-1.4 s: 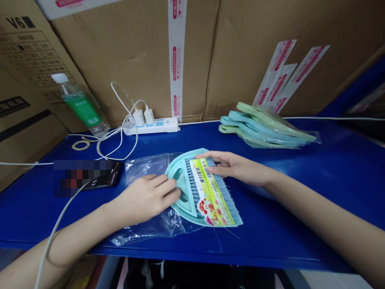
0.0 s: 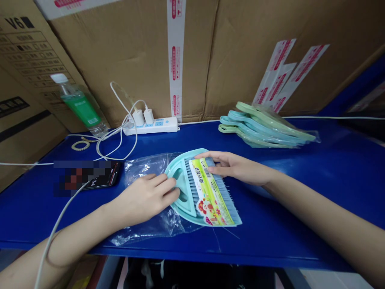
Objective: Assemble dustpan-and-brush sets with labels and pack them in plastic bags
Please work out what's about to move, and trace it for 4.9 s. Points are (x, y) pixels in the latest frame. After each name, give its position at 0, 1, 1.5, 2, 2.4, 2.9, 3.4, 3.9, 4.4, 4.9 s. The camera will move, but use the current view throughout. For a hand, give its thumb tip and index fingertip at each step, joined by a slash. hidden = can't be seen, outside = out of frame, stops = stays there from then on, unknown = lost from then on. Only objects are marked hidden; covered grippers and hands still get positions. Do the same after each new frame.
clear plastic bag: (150, 198) (150, 198) (150, 198) (150, 198) (150, 198) (149, 199) (153, 198) (156, 197) stops
left hand: (170, 192)/(174, 192) (170, 192)/(174, 191) (170, 192)/(175, 192) (170, 191)/(174, 192) (169, 191)/(177, 192) (142, 171)/(147, 173) unknown
right hand: (204, 170)/(191, 159) (204, 171)/(191, 160) (204, 171)/(193, 159) (201, 173)/(199, 165) (203, 170)/(198, 160) (206, 170)/(197, 152) (210, 166)/(200, 146) (207, 169)/(196, 149) (205, 175)/(192, 157) (204, 174)/(193, 158)

